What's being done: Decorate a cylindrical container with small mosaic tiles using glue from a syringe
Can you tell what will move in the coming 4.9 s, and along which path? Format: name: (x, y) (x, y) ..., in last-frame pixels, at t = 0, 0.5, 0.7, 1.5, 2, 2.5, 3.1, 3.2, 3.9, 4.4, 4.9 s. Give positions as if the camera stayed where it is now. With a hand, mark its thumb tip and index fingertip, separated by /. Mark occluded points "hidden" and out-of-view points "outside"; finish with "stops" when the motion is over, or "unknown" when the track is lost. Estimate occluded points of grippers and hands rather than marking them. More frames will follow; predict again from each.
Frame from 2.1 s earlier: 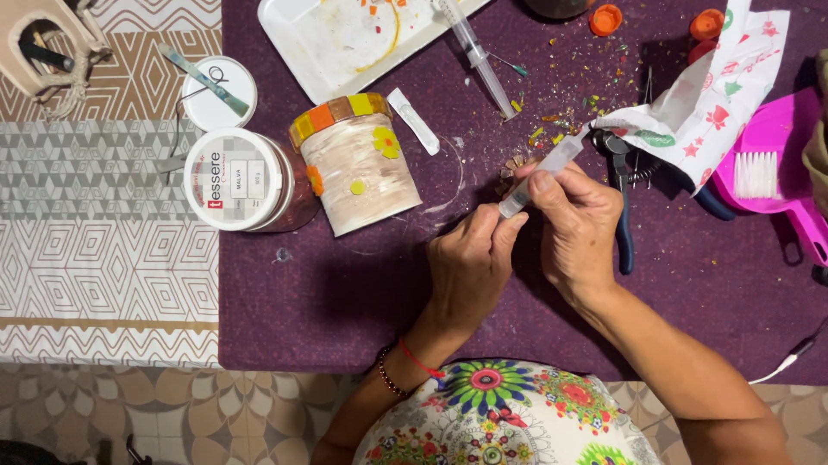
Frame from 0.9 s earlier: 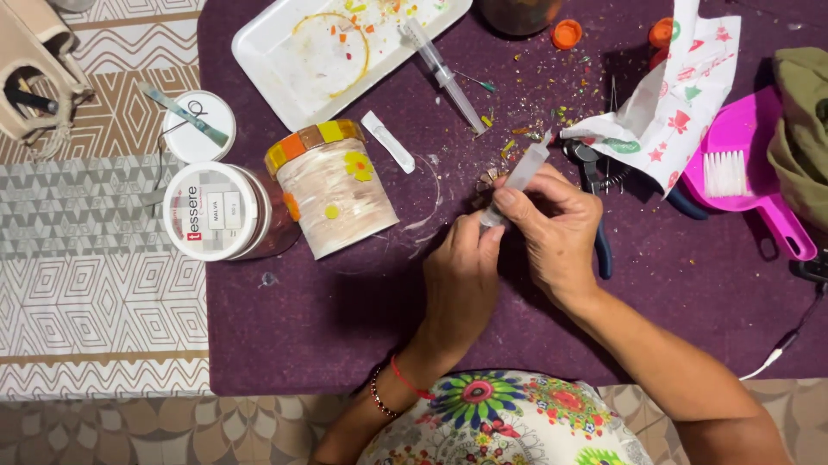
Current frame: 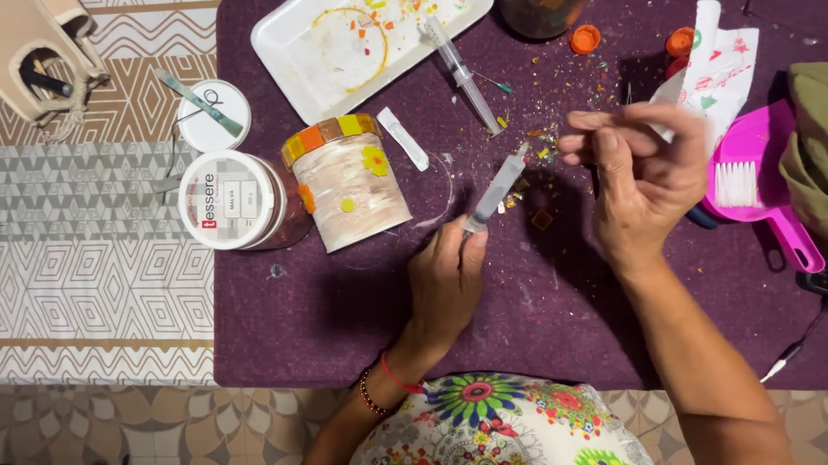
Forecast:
glue syringe with teal tip: (493, 198) (497, 201) (499, 202) (504, 203) (497, 205) (494, 189) (546, 87) (546, 59) (533, 68) stops
left hand: (476, 236)/(475, 222) (480, 237)/(476, 220) (482, 236)/(478, 219) (486, 236)/(477, 220) (482, 237)/(473, 220) (483, 232)/(478, 212) (551, 267)/(523, 203) (538, 301)/(549, 265) (457, 281)/(464, 274) (444, 287)/(456, 285) (430, 296)/(441, 289)
right hand: (603, 129)/(612, 118) (595, 117)/(588, 122) (581, 122)/(586, 108) (567, 131)/(607, 109) (574, 154)/(544, 141) (628, 118)/(641, 59) (545, 142)/(547, 123) (568, 100)/(567, 85) (533, 161)/(533, 157) (499, 216)/(498, 197) (484, 206)/(489, 201)

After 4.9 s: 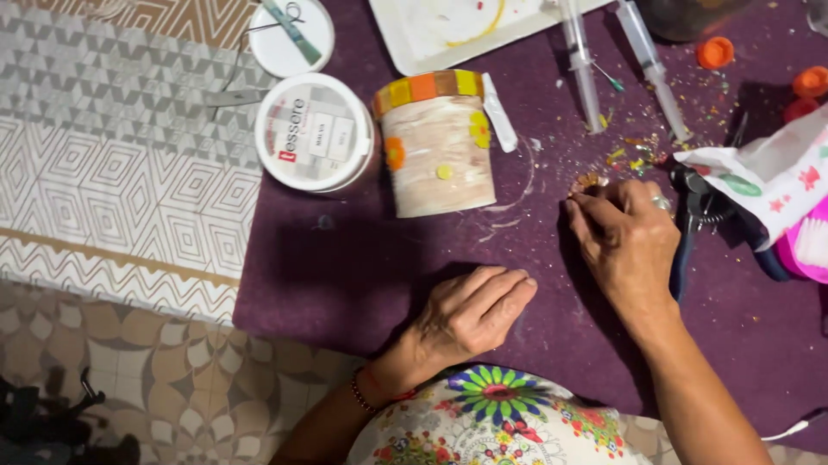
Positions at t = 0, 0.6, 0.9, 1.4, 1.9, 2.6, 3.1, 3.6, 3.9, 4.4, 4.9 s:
amber mosaic tile: hidden hidden hidden hidden hidden hidden hidden hidden hidden (451, 219) (426, 181)
left hand: (521, 289)/(532, 284) (501, 295)/(502, 266) (473, 267)/(485, 244) (424, 208)/(411, 191) (424, 205)/(408, 199) (426, 203)/(403, 197) (438, 223)/(435, 199) (435, 228)/(403, 224) (422, 223)/(410, 207) (406, 213)/(384, 206) (409, 207)/(366, 189)
right hand: (570, 205)/(576, 200) (524, 294)/(531, 286) (494, 278)/(498, 267) (462, 201)/(451, 202) (449, 197)/(443, 192) (461, 239)/(450, 212) (622, 198)/(625, 194) (578, 229)/(584, 205) (579, 208)/(584, 197) (465, 234)/(456, 234) (447, 227)/(444, 208)

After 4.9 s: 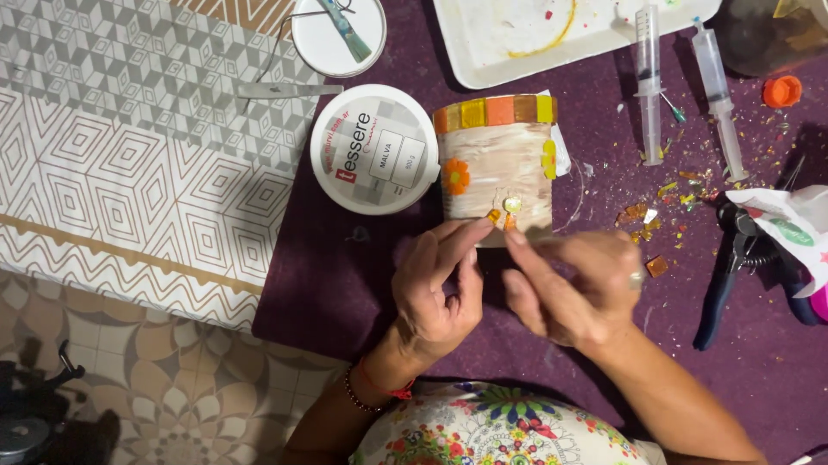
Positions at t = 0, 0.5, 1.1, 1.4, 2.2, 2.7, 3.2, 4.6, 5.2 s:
left hand: (475, 244)/(441, 228) (497, 226)/(481, 205) (508, 225)/(499, 207) (505, 224)/(496, 190) (506, 230)/(512, 206) (520, 278)/(518, 277) (484, 253)/(478, 236) (530, 246)/(463, 229) (531, 247)/(476, 209)
right hand: (508, 263)/(507, 243) (518, 249)/(524, 230) (516, 243)/(515, 223) (516, 241)/(517, 222) (525, 244)/(525, 224) (693, 199)/(695, 188) (641, 225)/(636, 208) (507, 190)/(494, 179) (515, 189)/(499, 169)

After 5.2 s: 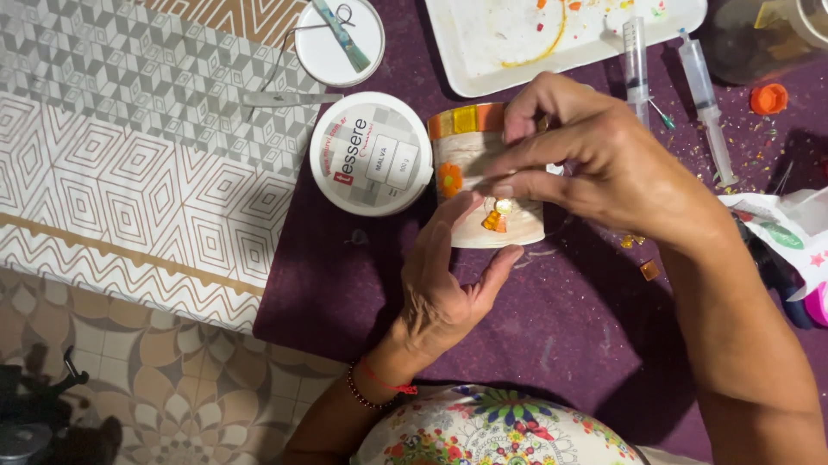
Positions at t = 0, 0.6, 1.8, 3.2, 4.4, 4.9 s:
left hand: (519, 246)/(465, 208) (515, 259)/(462, 248) (527, 240)/(469, 203) (525, 239)/(487, 189) (524, 238)/(486, 187) (528, 238)/(466, 215)
right hand: (500, 188)/(485, 170) (662, 214)/(661, 194) (530, 182)/(527, 176) (521, 178)/(523, 183) (528, 190)/(525, 174) (533, 208)/(513, 194)

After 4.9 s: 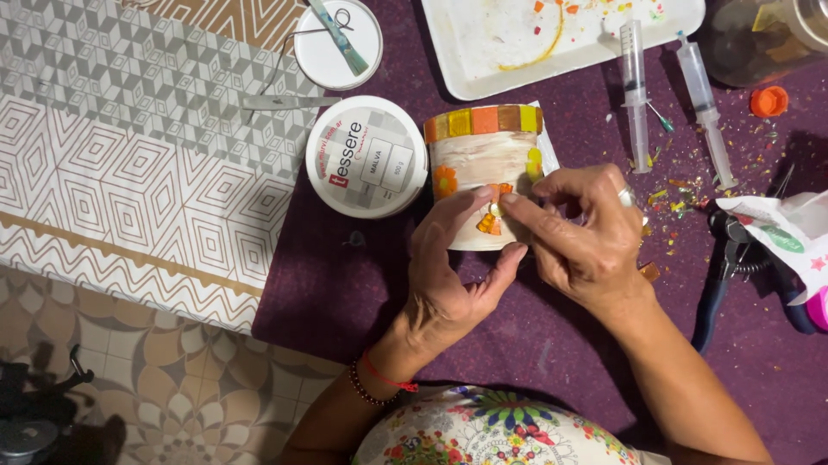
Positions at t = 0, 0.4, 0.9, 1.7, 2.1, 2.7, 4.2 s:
left hand: (521, 241)/(458, 217) (521, 244)/(458, 213) (499, 270)/(461, 290) (484, 278)/(449, 288) (475, 254)/(434, 260) (509, 260)/(445, 243) (497, 244)/(449, 236)
right hand: (526, 211)/(507, 197) (548, 212)/(533, 185) (667, 239)/(669, 227) (635, 218)/(636, 209) (643, 223)/(643, 216) (528, 210)/(541, 193) (520, 206)/(527, 191)

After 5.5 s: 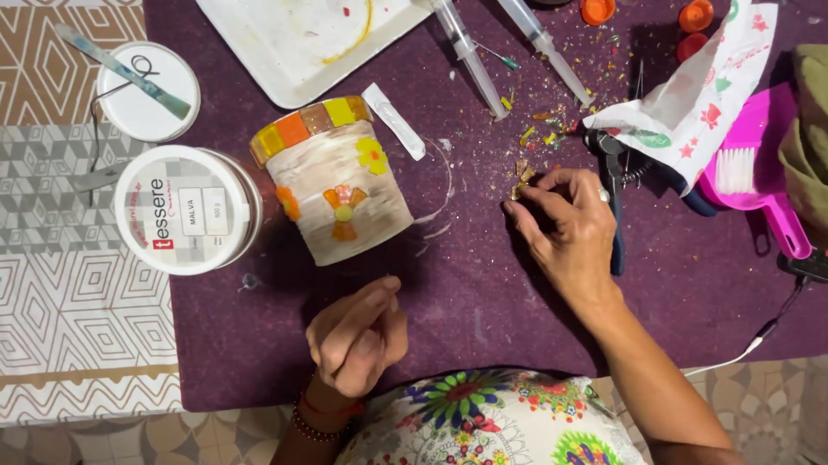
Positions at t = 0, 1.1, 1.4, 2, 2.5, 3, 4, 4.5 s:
glue syringe with teal tip: (543, 43) (543, 43) (543, 43) (543, 43) (543, 43) (528, 27) (511, 308) (474, 233)
small amber mosaic tile: (516, 192) (496, 161) (388, 202) (412, 264) hidden hidden hidden hidden
left hand: (390, 296)/(374, 337) (343, 297)/(315, 321) (353, 262)/(285, 281) (388, 290)/(394, 285) (428, 274)/(437, 262) (420, 274)/(429, 248) (380, 368)/(373, 361) (351, 326)/(359, 317)
right hand: (511, 204)/(522, 189) (505, 159)/(514, 156) (401, 206)/(404, 191) (420, 257)/(426, 254) (478, 75)/(501, 50) (542, 66)/(562, 38) (582, 320)/(526, 279) (512, 204)/(491, 206)

